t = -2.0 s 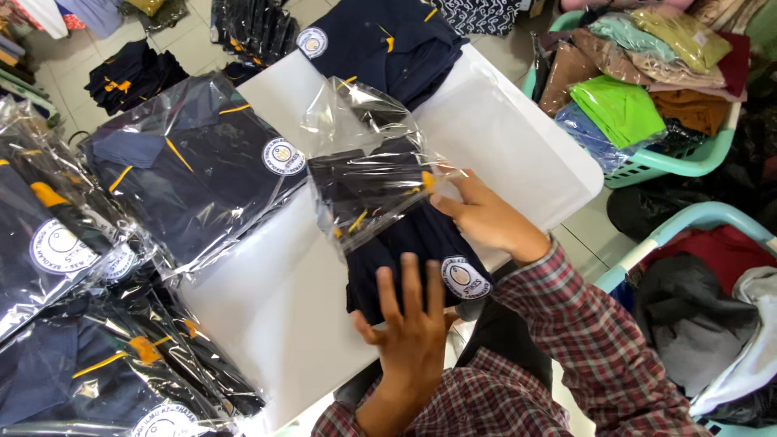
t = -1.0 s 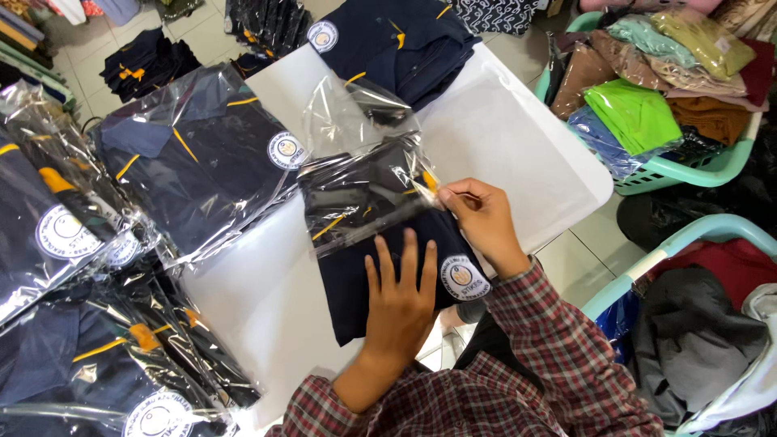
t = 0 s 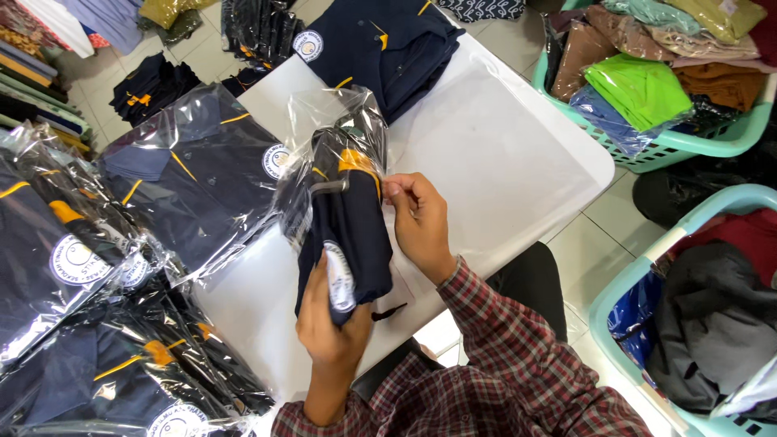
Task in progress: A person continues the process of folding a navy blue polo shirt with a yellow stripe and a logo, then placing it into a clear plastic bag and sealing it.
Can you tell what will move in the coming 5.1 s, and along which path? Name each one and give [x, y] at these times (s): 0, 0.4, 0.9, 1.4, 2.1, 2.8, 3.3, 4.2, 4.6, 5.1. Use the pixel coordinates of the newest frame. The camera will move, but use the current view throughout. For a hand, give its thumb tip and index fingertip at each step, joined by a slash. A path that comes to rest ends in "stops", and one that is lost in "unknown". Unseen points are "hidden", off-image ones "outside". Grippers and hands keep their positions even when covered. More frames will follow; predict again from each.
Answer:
navy polo shirt with yellow stripe: [344, 225] [328, 230] [335, 220] [346, 222] [350, 214] [343, 223] [324, 222] [321, 232] [327, 236] [371, 247]
clear plastic bag: [333, 164] [331, 147] [329, 143] [326, 148] [332, 143] [336, 146] [321, 146] [309, 154] [315, 159] [354, 180]
left hand: [354, 297]/[329, 272] [329, 301]/[295, 294] [342, 295]/[308, 279] [355, 290]/[327, 275] [361, 294]/[333, 276] [348, 305]/[322, 292] [330, 308]/[324, 327] [340, 312]/[324, 329] [347, 331]/[318, 313] [418, 315]/[419, 294]
right hand: [394, 190]/[385, 191] [373, 183]/[367, 181] [367, 192]/[379, 171] [384, 175]/[382, 172] [379, 179]/[384, 167] [384, 226]/[375, 210] [368, 218]/[365, 219] [368, 234]/[365, 233] [376, 281]/[381, 268] [444, 238]/[440, 215]

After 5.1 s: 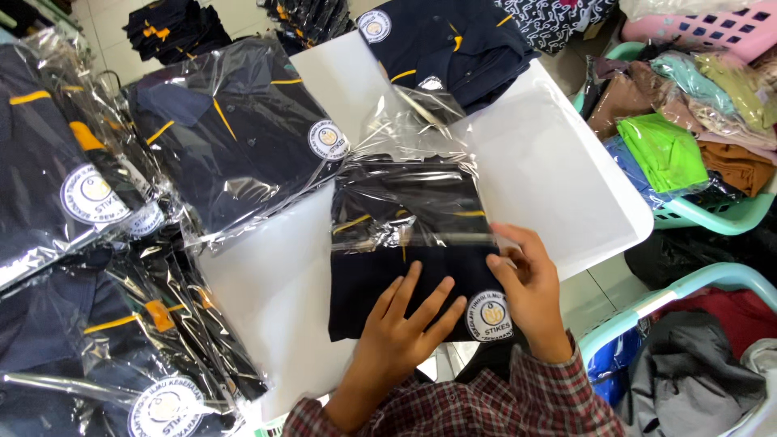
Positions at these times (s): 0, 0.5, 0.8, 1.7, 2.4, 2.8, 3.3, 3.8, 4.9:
navy polo shirt with yellow stripe: [415, 249] [420, 252] [424, 258] [421, 189] [408, 191] [388, 176] [394, 193] [406, 200] [392, 187]
clear plastic bag: [410, 176] [414, 175] [420, 176] [418, 234] [408, 222] [389, 194] [394, 196] [403, 198] [394, 184]
left hand: [452, 330]/[462, 309] [345, 270]/[343, 231] [349, 256]/[348, 235] [306, 212]/[307, 203] [304, 217]/[294, 201] [249, 211]/[264, 211] [242, 197]/[255, 180] [250, 179]/[264, 174] [244, 146]/[256, 132]
right hand: [492, 257]/[493, 232] [505, 252]/[496, 226] [487, 258]/[493, 246] [527, 148]/[531, 139] [529, 138]/[515, 131] [542, 101]/[525, 71] [539, 119]/[503, 91] [515, 125]/[479, 109] [428, 254]/[420, 229]

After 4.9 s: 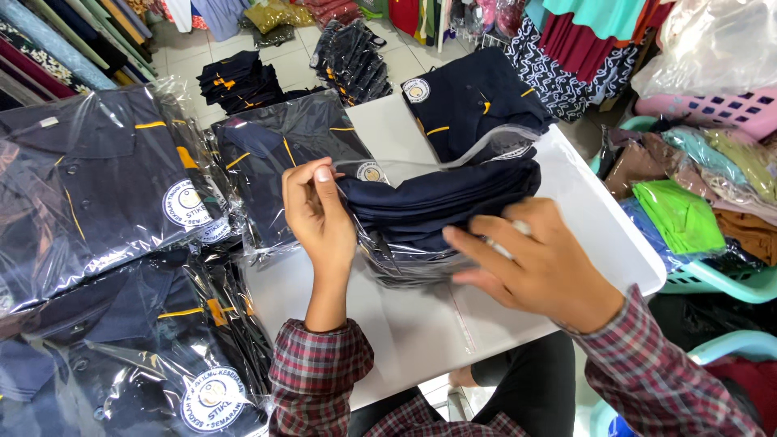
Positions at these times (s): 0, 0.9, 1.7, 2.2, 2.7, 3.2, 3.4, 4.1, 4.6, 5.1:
navy polo shirt with yellow stripe: [431, 216] [423, 224] [432, 223] [434, 238] [447, 292] [446, 280] [452, 277] stops
clear plastic bag: [431, 216] [423, 222] [432, 225] [430, 233] [447, 280] [447, 274] [453, 269] [455, 280] stops
left hand: [318, 176]/[327, 167] [325, 214]/[315, 185] [341, 228]/[329, 219] [287, 216]/[290, 193] [312, 206]/[308, 188] [353, 184]/[339, 170] [420, 176]/[414, 161] [505, 190]/[509, 189] [513, 192]/[505, 193] [507, 191]/[500, 189]
right hand: [458, 273]/[452, 251] [498, 221]/[514, 181] [498, 211]/[522, 171] [551, 174]/[576, 166] [530, 211]/[556, 198] [509, 189]/[508, 188] [510, 190]/[502, 189] [498, 198]/[504, 194] [502, 198]/[502, 196] [504, 199]/[505, 198]

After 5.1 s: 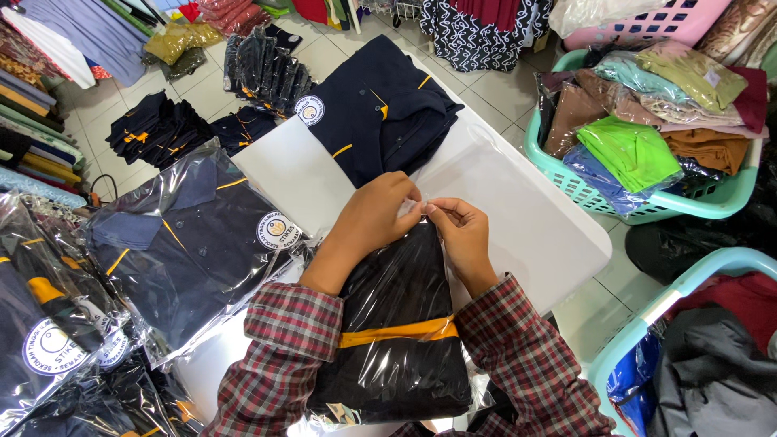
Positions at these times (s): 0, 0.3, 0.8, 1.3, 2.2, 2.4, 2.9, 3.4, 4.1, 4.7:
navy polo shirt with yellow stripe: [392, 322] [394, 321] [392, 324] [391, 324] [383, 322] [384, 322] [388, 324] [389, 322] [382, 333] [382, 344]
clear plastic bag: [392, 318] [394, 317] [392, 320] [391, 319] [383, 316] [384, 316] [387, 318] [388, 316] [381, 327] [381, 341]
thin adhesive backing strip: hidden hidden hidden hidden [387, 214] [379, 213] [325, 231] [282, 219] [205, 247] [271, 241]
left hand: [421, 209]/[414, 207] [425, 210]/[421, 210] [416, 199]/[411, 199] [423, 209]/[419, 208] [364, 212]/[364, 208] [362, 212]/[357, 212] [323, 228]/[320, 227] [248, 186]/[250, 192] [159, 244]/[145, 238] [276, 244]/[276, 224]
right hand: [426, 212]/[428, 208] [425, 213]/[426, 208] [424, 215]/[425, 209] [423, 213]/[424, 208] [421, 219]/[429, 207] [422, 218]/[430, 206] [426, 217]/[433, 207] [425, 217]/[433, 207] [405, 262]/[445, 218] [390, 380]/[382, 318]

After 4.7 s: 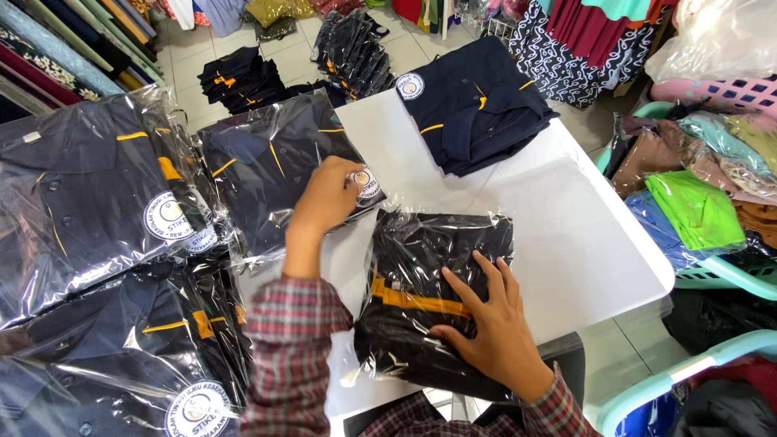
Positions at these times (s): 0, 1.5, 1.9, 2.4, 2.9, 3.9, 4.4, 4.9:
navy polo shirt with yellow stripe: [437, 301] [454, 332] [454, 331] [453, 329] [453, 329] [454, 334] [455, 331] [456, 325]
clear plastic bag: [437, 297] [455, 325] [455, 324] [454, 323] [454, 326] [454, 334] [453, 331] [456, 325]
thin adhesive backing strip: [358, 185] [338, 189] stops
left hand: [359, 190]/[362, 174] [374, 225]/[377, 223] [378, 223]/[376, 225] [380, 213]/[386, 220] [379, 222]/[379, 227] [372, 252]/[372, 246] [373, 258]/[372, 251] [380, 249]/[365, 260]
right hand: [435, 336]/[445, 276] [535, 231]/[530, 236] [540, 230]/[537, 235] [544, 230]/[539, 235] [552, 243]/[548, 246] [541, 259]/[531, 259] [539, 258]/[530, 257] [528, 243]/[533, 258]

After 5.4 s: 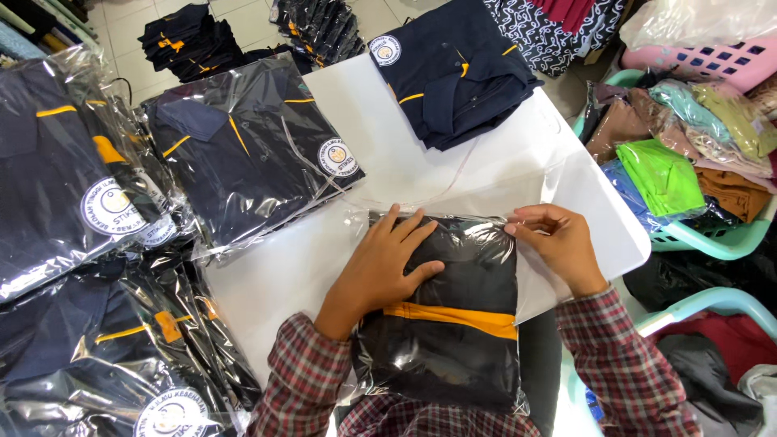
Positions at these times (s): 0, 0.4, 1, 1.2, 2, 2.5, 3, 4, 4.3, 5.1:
navy polo shirt with yellow stripe: [439, 310] [441, 308] [440, 303] [441, 306] [444, 264] [431, 249] [429, 257] [432, 256] [437, 258] [269, 137]
clear plastic bag: [439, 310] [441, 308] [440, 303] [441, 306] [444, 264] [431, 249] [429, 257] [432, 256] [437, 258] [269, 137]
left hand: [444, 270]/[435, 230] [444, 275]/[410, 225] [421, 265]/[395, 227] [418, 267]/[390, 226] [410, 280]/[374, 243] [353, 262]/[371, 243] [428, 270]/[385, 215] [389, 262]/[353, 236] [405, 267]/[367, 247] [227, 160]/[162, 159]
right hand: [504, 236]/[514, 216] [473, 253]/[468, 219] [450, 269]/[450, 230] [451, 276]/[455, 232] [492, 279]/[516, 251] [509, 242]/[510, 235] [430, 277]/[429, 232] [487, 253]/[502, 230] [477, 257]/[492, 240] [323, 105]/[339, 84]

